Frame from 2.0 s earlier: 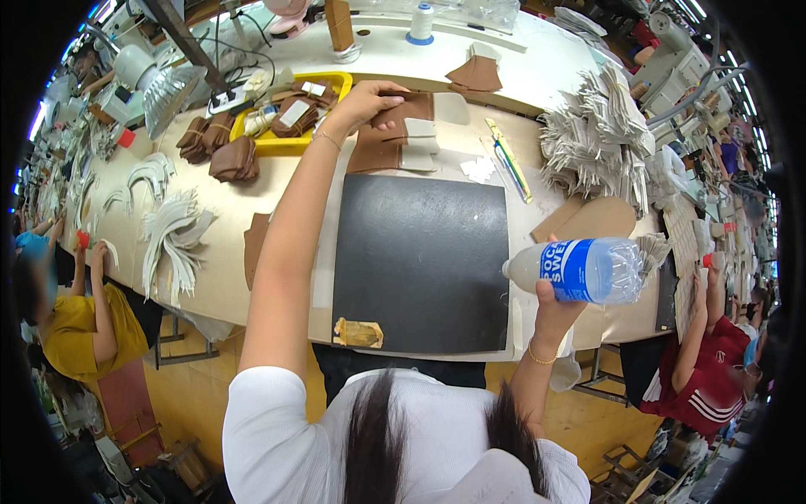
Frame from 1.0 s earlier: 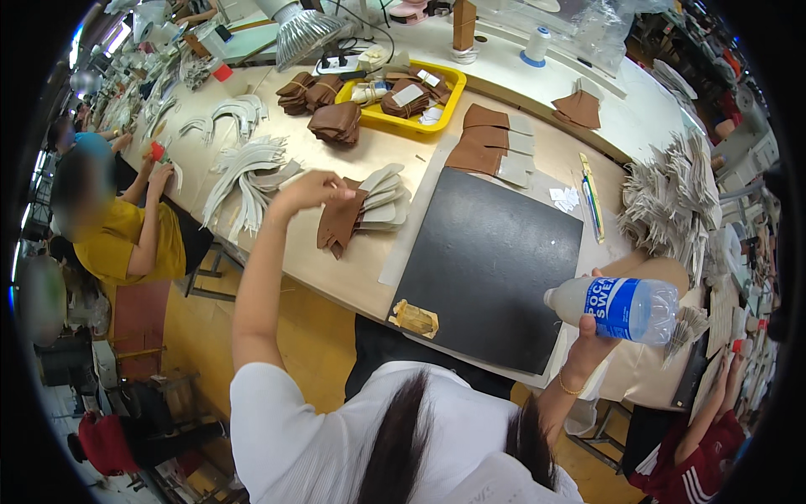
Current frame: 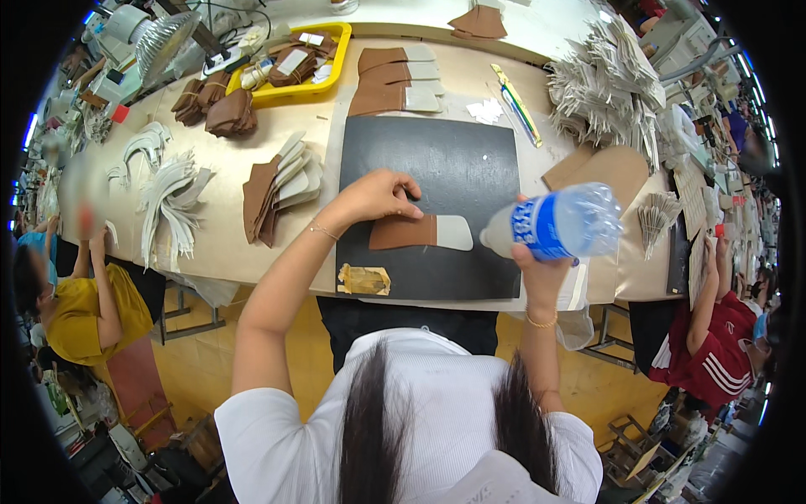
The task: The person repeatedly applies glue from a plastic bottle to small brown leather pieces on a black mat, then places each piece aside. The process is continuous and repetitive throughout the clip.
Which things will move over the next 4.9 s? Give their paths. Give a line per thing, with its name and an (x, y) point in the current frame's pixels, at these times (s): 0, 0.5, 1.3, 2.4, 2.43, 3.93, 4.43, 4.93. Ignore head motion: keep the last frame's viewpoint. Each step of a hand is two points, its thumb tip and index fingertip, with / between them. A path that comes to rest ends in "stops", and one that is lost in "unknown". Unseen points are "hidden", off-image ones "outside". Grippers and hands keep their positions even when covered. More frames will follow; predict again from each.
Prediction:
plastic glue bottle with blue label: (552, 224) (505, 234) (487, 196) (573, 223) (572, 223) (524, 221) (524, 214) (557, 214)
brown leather piece with grey tab: (419, 232) (415, 232) (410, 232) (393, 85) (394, 86) (398, 79) stops
brown leather piece with grey tab: hidden hidden hidden hidden hidden (262, 179) (262, 175) (398, 212)
left hand: (418, 216)/(411, 199) (411, 223)/(412, 205) (411, 220)/(410, 209) (392, 77)/(394, 69) (391, 76)/(391, 67) (267, 171)/(261, 159) (258, 165)/(254, 159) (381, 199)/(378, 195)
right hand: (508, 245)/(545, 197) (460, 260)/(483, 216) (438, 222)/(463, 198) (534, 230)/(574, 199) (533, 229)/(573, 198) (482, 250)/(517, 202) (480, 246)/(514, 198) (505, 237)/(537, 196)

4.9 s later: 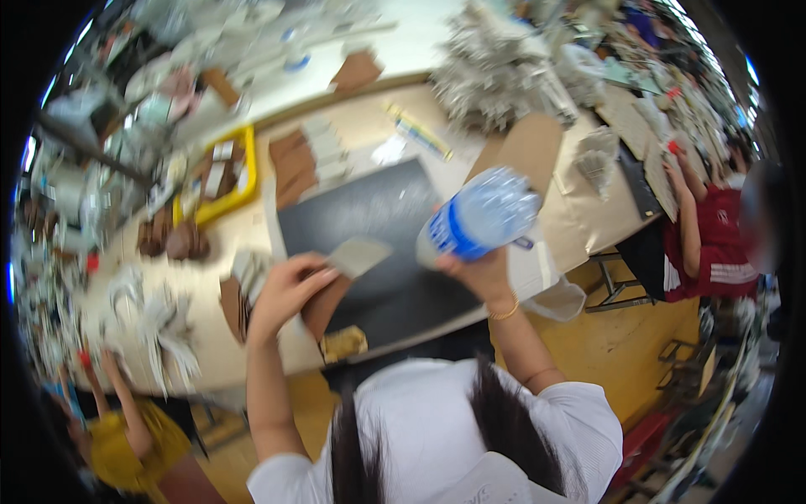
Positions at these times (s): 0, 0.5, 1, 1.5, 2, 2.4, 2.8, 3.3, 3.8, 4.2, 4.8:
plastic glue bottle with blue label: (476, 218) (420, 236) (405, 232) (393, 228) (442, 211) (455, 208) (460, 208) (448, 220) (485, 205) (421, 231) (424, 238)
brown leather piece with grey tab: (338, 280) (369, 284) (369, 288) (372, 289) (365, 268) (311, 184) stops
brown leather piece with grey tab: hidden (234, 285) (234, 285) (234, 285) (234, 285) (235, 286) (236, 287) (237, 288) (355, 275) (372, 285) (374, 283)
left hand: (324, 273)/(323, 270) (372, 271)/(363, 267) (373, 270)/(363, 270) (373, 272)/(364, 269) (365, 257)/(362, 249) (314, 176)/(312, 172) (254, 213)/(247, 203) (242, 289)/(234, 285) (346, 262)/(345, 258) (378, 268)/(366, 272) (379, 268)/(367, 273)
right hand: (434, 262)/(453, 210) (388, 282)/(396, 230) (381, 275)/(389, 230) (369, 265)/(382, 233) (400, 250)/(424, 196) (418, 240)/(450, 179) (423, 238)/(456, 177) (419, 254)/(448, 182) (452, 226)/(489, 166) (391, 276)/(403, 230) (391, 269)/(405, 235)

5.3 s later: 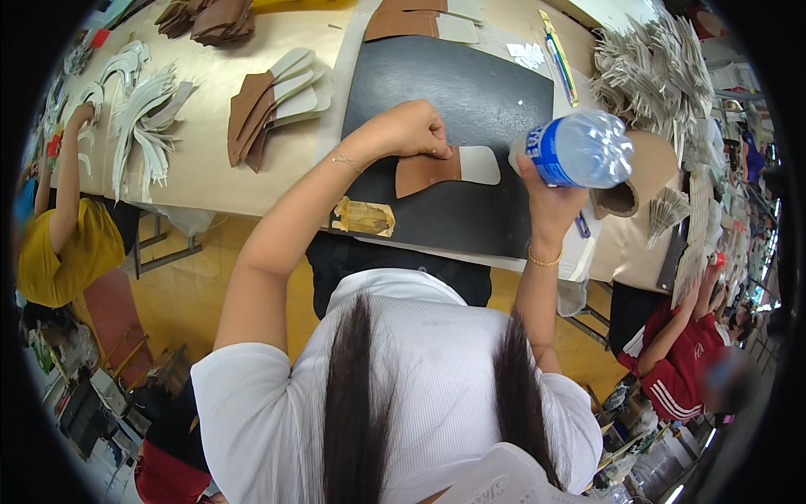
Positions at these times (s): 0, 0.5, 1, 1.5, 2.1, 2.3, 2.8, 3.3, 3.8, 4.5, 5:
plastic glue bottle with blue label: (573, 150) (617, 180) (619, 210) (608, 198) (587, 197) (576, 195) (620, 211) (534, 155) (532, 170) (571, 152) (616, 178)
brown leather piece with grey tab: (445, 168) (437, 156) outside stops
brown leather piece with grey tab: (266, 83) (266, 83) (266, 83) (266, 83) (270, 92) (258, 88) (421, 110) (432, 177) (442, 173) (455, 168) (458, 153)
left hand: (446, 156)/(430, 153) (447, 141)/(444, 135) outside (312, 31)/(311, 8) (262, 88)/(257, 80) (255, 83)/(249, 79) (395, 104)/(392, 99) (457, 156)/(447, 149) (459, 159)/(448, 149) (460, 158)/(450, 149) (460, 136)/(457, 128)
right hand: (508, 155)/(534, 141) (569, 164)/(612, 148) (572, 200)/(620, 180) (565, 197)/(606, 165) (523, 210)/(572, 163) (521, 211)/(569, 169) (572, 216)/(615, 181) (480, 176)/(513, 147) (485, 180)/(518, 161) (513, 152)/(542, 141) (572, 161)/(619, 150)

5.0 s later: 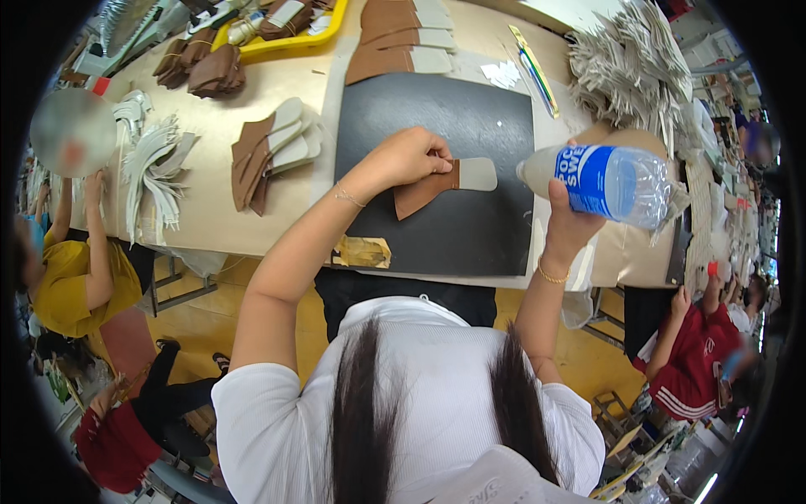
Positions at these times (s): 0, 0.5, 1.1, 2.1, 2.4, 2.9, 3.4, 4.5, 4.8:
plastic glue bottle with blue label: (596, 181) (606, 197) (585, 182) (497, 187) (527, 172) (491, 160) (524, 149) (582, 190) (567, 186)
brown leather piece with grey tab: (443, 180) (391, 48) stops
brown leather piece with grey tab: (264, 130) (263, 134) (261, 138) (419, 201) (429, 194) (415, 203) (432, 191) (399, 19) (399, 19)
left hand: (444, 164)/(441, 156) (397, 32)/(391, 20) (274, 136)/(264, 118) (435, 182)/(425, 179) (436, 183)/(426, 178) (434, 182)/(425, 177) (436, 181)/(425, 176) (297, 98)/(294, 88) (273, 132)/(263, 124)
right hand: (548, 173)/(597, 152) (571, 190)/(611, 171) (543, 184)/(591, 151) (457, 211)/(487, 168) (467, 192)/(497, 169) (446, 185)/(475, 159) (467, 169)/(501, 146) (539, 195)/(583, 160) (522, 198)/(572, 154)

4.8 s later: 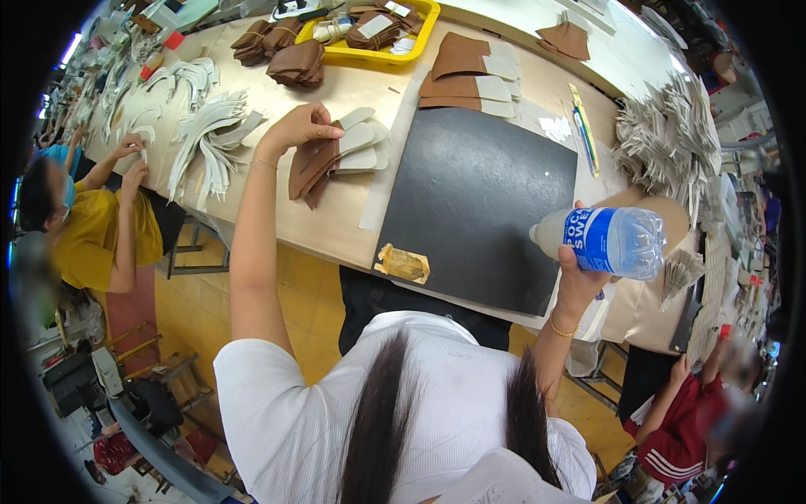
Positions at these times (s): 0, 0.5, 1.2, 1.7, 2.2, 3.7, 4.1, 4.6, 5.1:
plastic glue bottle with blue label: (598, 239) (606, 249) (532, 242) (569, 238) (577, 227) (595, 249) (598, 252) (592, 231) (586, 225)
brown leather piece with grey tab: (332, 131) (351, 107) (460, 237) (476, 232) (476, 233) (466, 96) stops
brown leather piece with grey tab: hidden hidden (332, 148) (332, 148) (332, 148) (334, 151) (343, 148) (473, 216) (472, 218)
left hand: (340, 135)/(330, 125) (360, 114)/(356, 115) (479, 224)/(464, 220) (479, 224)/(465, 221) (480, 224)/(467, 222) (331, 161)/(329, 141) (325, 152)/(324, 144) (480, 202)/(475, 194) (481, 205)/(473, 197)
right hand: (559, 242)/(606, 212) (567, 250)/(613, 221) (485, 256)/(523, 217) (511, 243)/(542, 218) (519, 228)/(545, 213) (551, 249)/(597, 222) (552, 251)/(599, 225) (543, 233)/(581, 204) (524, 222)/(547, 210)

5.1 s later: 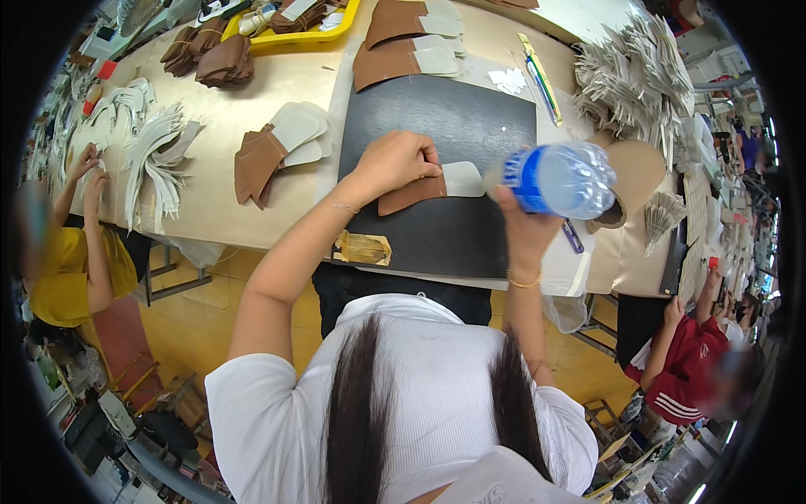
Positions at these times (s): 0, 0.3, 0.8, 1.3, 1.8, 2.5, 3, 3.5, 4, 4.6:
plastic glue bottle with blue label: (554, 179) (541, 164) (522, 147) (592, 178) (598, 195) (563, 192) (585, 194) (490, 206) (531, 191) (580, 192)
brown leather piece with grey tab: (429, 186) (431, 186) (428, 186) (436, 58) (410, 13) stops
brown leather piece with grey tab: (276, 142) (276, 142) (276, 142) hidden hidden (286, 138) (368, 165) (412, 219) (430, 211) (433, 205)
left hand: (437, 172)/(427, 164) (437, 171)/(429, 164) (434, 170)/(428, 165) (445, 46)/(441, 42) (412, 6)/outside (282, 155)/(275, 144) (370, 156)/(367, 154) (433, 199)/(420, 200) (433, 197)/(422, 199) (434, 192)/(428, 190)
right hand: (484, 185)/(509, 169) (483, 175)/(508, 161) (460, 160)/(490, 145) (538, 167)/(586, 150) (546, 187)/(597, 171) (509, 199)/(555, 161) (539, 199)/(586, 166) (441, 230)/(479, 180) (473, 206)/(506, 171) (525, 184)/(566, 165)

